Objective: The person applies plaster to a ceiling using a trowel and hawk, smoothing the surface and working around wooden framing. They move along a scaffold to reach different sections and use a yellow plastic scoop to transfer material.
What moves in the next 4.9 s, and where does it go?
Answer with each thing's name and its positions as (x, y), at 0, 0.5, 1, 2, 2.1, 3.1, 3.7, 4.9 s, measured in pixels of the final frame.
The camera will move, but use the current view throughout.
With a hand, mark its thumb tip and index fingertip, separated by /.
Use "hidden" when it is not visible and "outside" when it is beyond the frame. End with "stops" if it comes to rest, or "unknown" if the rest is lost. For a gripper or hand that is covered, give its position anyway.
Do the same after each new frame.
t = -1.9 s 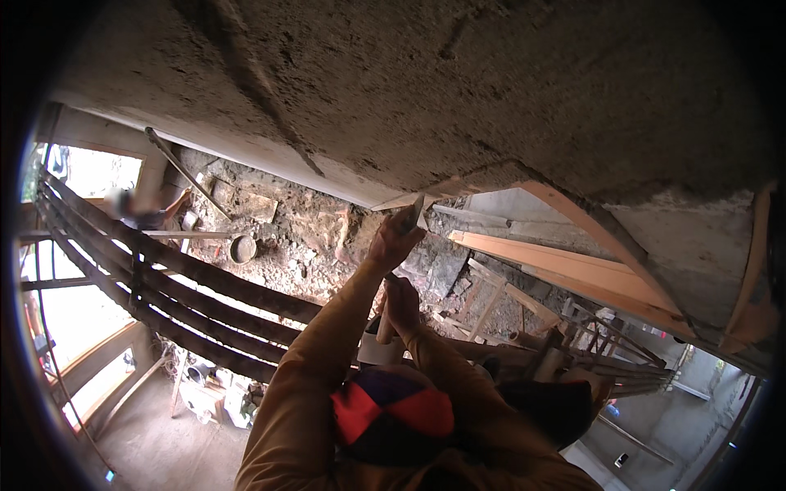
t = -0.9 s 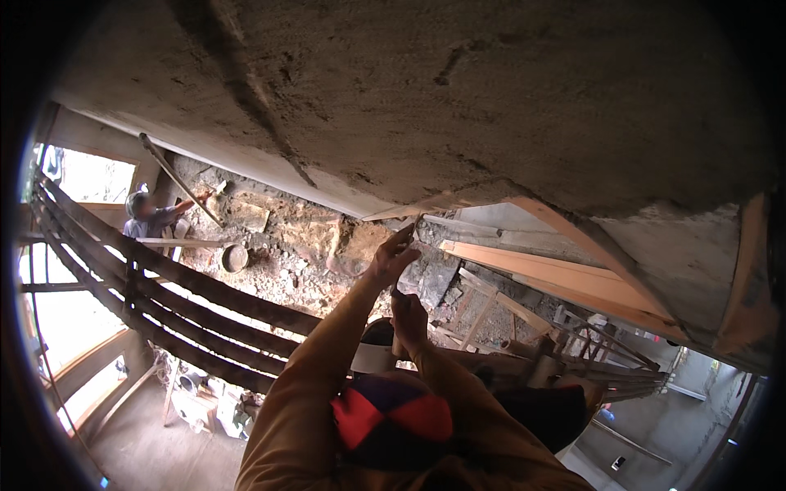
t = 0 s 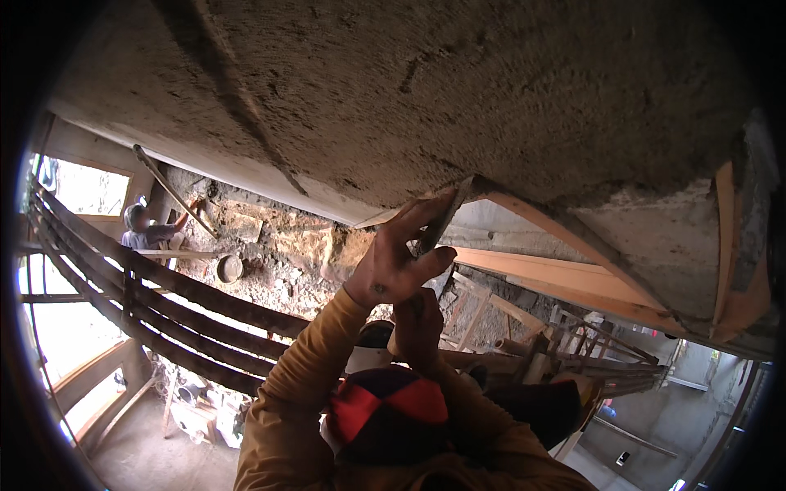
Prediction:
pointed metal trowel: (435, 233) (426, 245) (429, 238) (415, 233) (410, 235) (541, 259) (541, 268) (468, 229)
left hand: (447, 254)/(448, 194) (434, 265)/(432, 209) (448, 265)/(436, 203) (433, 254)/(426, 202) (429, 256)/(423, 207) (534, 262)/(538, 233) (520, 277)/(519, 241) (384, 355)/(392, 339)
right hand: (396, 297)/(404, 295) (393, 304)/(400, 302) (387, 302)/(390, 293) (382, 299)/(384, 298) (383, 304)/(386, 302) (537, 326)/(548, 314) (545, 333)/(555, 328) (479, 277)/(490, 275)

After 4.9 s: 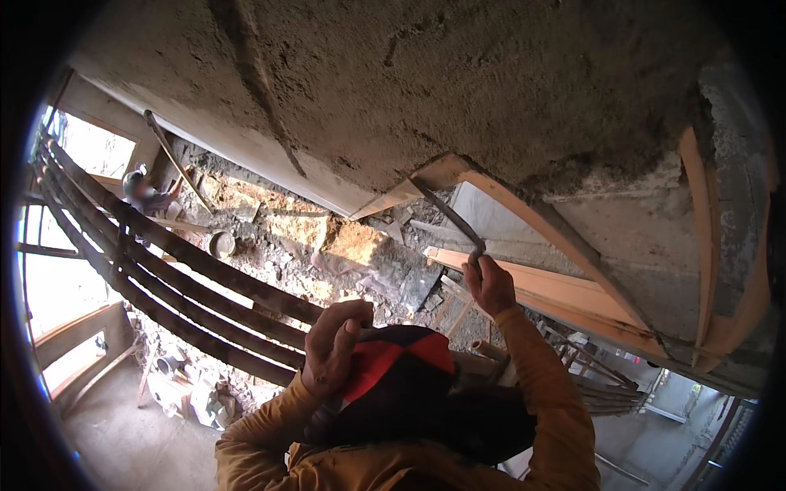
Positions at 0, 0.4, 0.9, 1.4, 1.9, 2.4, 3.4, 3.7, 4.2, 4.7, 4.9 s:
pointed metal trowel: (457, 221) (443, 218) (520, 253) (508, 252) (521, 229) (502, 253) (549, 269) (633, 255) (663, 247) (640, 230) (646, 244)
left hand: (355, 320)/(365, 307) (358, 316)/(365, 301) (369, 305)/(374, 291) (371, 304)/(377, 292) (369, 302)/(374, 290) (453, 237)/(456, 217) (534, 253)/(527, 218) (644, 267)/(631, 181) (548, 271)/(541, 242) (558, 282)/(552, 222) (676, 372)/(699, 162)
right hand: (462, 269)/(473, 269) (451, 265)/(464, 266) (534, 312)/(547, 307) (533, 308)/(549, 304) (528, 298)/(541, 294) (507, 325)/(517, 313) (531, 329)/(541, 310) (578, 321)/(577, 302) (602, 348)/(615, 323) (605, 342)/(621, 312) (604, 361)/(604, 336)

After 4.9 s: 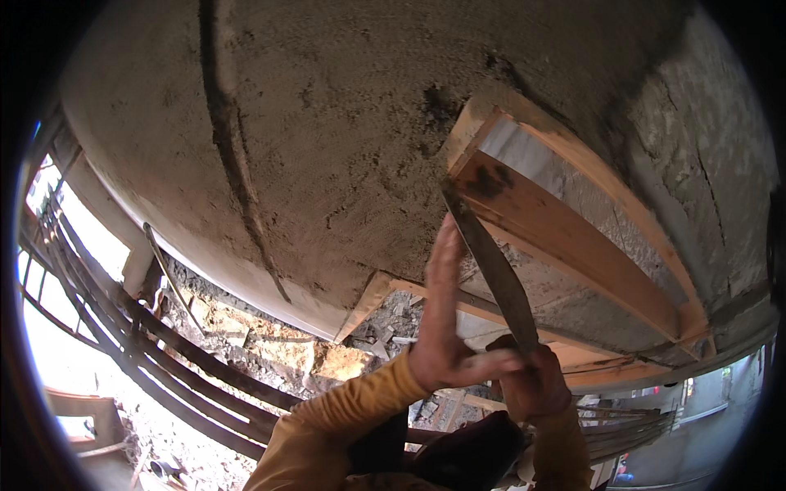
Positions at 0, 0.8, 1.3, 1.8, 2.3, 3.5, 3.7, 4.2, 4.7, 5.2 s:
pointed metal trowel: (504, 285) (488, 260) (527, 260) (417, 299) (390, 238) (377, 227) (368, 246) (368, 262) (406, 297) (445, 298)
left hand: (515, 344)/(453, 231) (544, 274)/(450, 211) (564, 285)/(475, 214) (382, 273)/(374, 238) (400, 268)/(397, 188) (378, 240)/(385, 193) (364, 261)/(383, 217) (378, 271)/(378, 227) (396, 286)/(413, 251) (420, 273)/(453, 251)
right hand: (501, 369)/(498, 354) (518, 337)/(515, 340) (523, 343)/(522, 340) (408, 366)/(409, 353) (364, 344)/(364, 324) (331, 339)/(328, 323) (330, 341)/(327, 331) (338, 348)/(330, 340) (420, 394)/(428, 369) (482, 391)/(486, 365)

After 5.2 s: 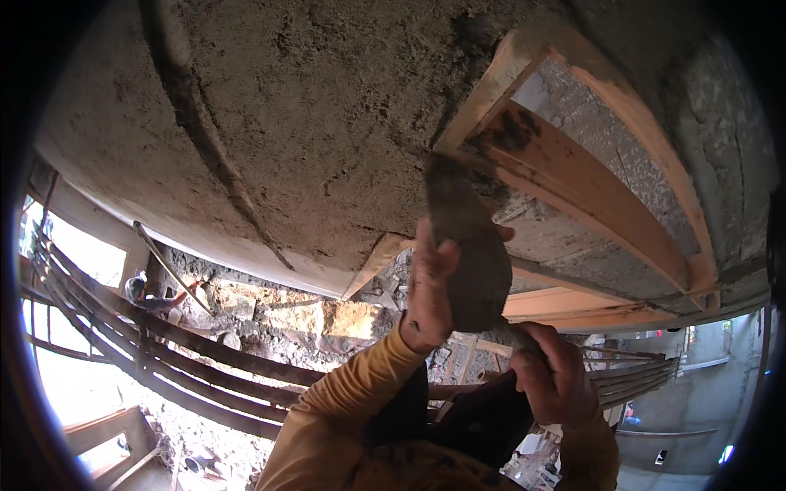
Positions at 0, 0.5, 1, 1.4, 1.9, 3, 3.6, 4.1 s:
pointed metal trowel: (473, 264) (458, 257) (501, 283) (496, 271) (488, 279) (446, 160) (702, 267) (713, 262)
left hand: (446, 241)/(475, 208) (418, 238)/(453, 199) (479, 274)/(499, 228) (467, 255)/(489, 216) (471, 267)/(485, 228) (481, 184)/(478, 140) (667, 260)/(654, 209) (627, 283)/(635, 248)
right hand: (517, 361)/(518, 332) (512, 360)/(513, 324) (535, 373)/(534, 345) (526, 359)/(525, 331) (519, 366)/(518, 340) (447, 330)/(436, 309) (686, 293)/(703, 286) (697, 289)/(715, 291)

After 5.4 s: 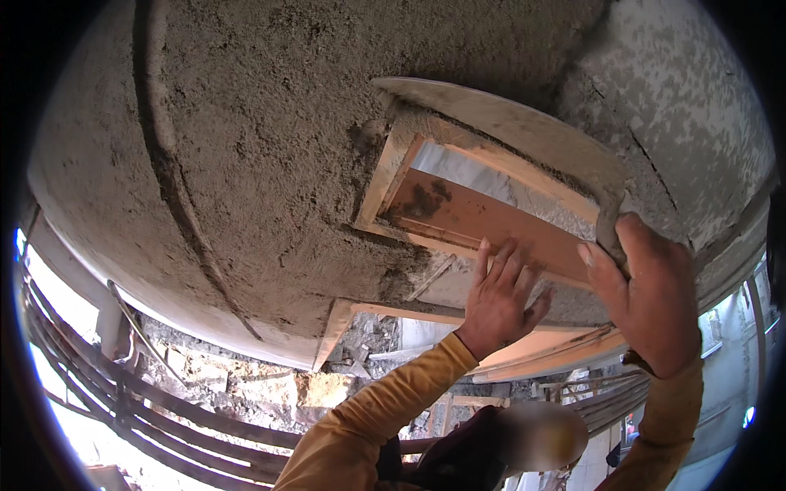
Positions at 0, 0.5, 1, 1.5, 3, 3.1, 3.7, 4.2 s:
pointed metal trowel: (540, 137) (556, 177) (384, 317) (337, 268) (301, 347) (304, 351) (391, 321) (343, 330)
left hand: (546, 293)/(536, 262) (538, 297)/(533, 270) (398, 350)/(340, 277) (367, 291)/(317, 211) (317, 347)/(300, 296) (307, 358)/(289, 306) (296, 382)/(288, 376) (294, 422)/(284, 416)
right hand: (601, 254)/(623, 258) (601, 284)/(621, 283) (405, 374)/(408, 348) (341, 382)/(336, 341) (356, 413)/(349, 392) (361, 418)/(355, 400) (424, 367)/(429, 350) (374, 359)/(376, 344)

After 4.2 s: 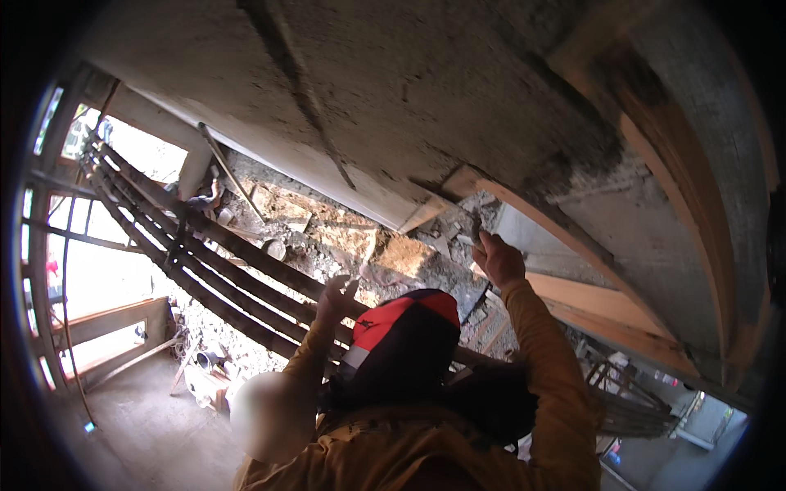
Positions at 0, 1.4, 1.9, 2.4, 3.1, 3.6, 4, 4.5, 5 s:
pointed metal trowel: (452, 206) (490, 245) (518, 244) (517, 238) (549, 281) (551, 462) (577, 471) (529, 403) (531, 420)
left hand: (358, 287)/(350, 277) (686, 122)/(663, 96) (687, 120)/(656, 115) (679, 111)/(646, 100) (628, 38)/(597, 39) (663, 97)/(633, 85) (664, 100)/(632, 87) (665, 91)/(634, 78) (667, 96)/(640, 89)
right hand: (474, 251)/(481, 235) (496, 274)/(500, 267) (509, 279)/(511, 270) (508, 270)/(510, 260) (536, 313)/(534, 312) (528, 484)/(526, 485) (553, 487)/(550, 489) (507, 425)/(510, 424) (514, 429)/(518, 430)

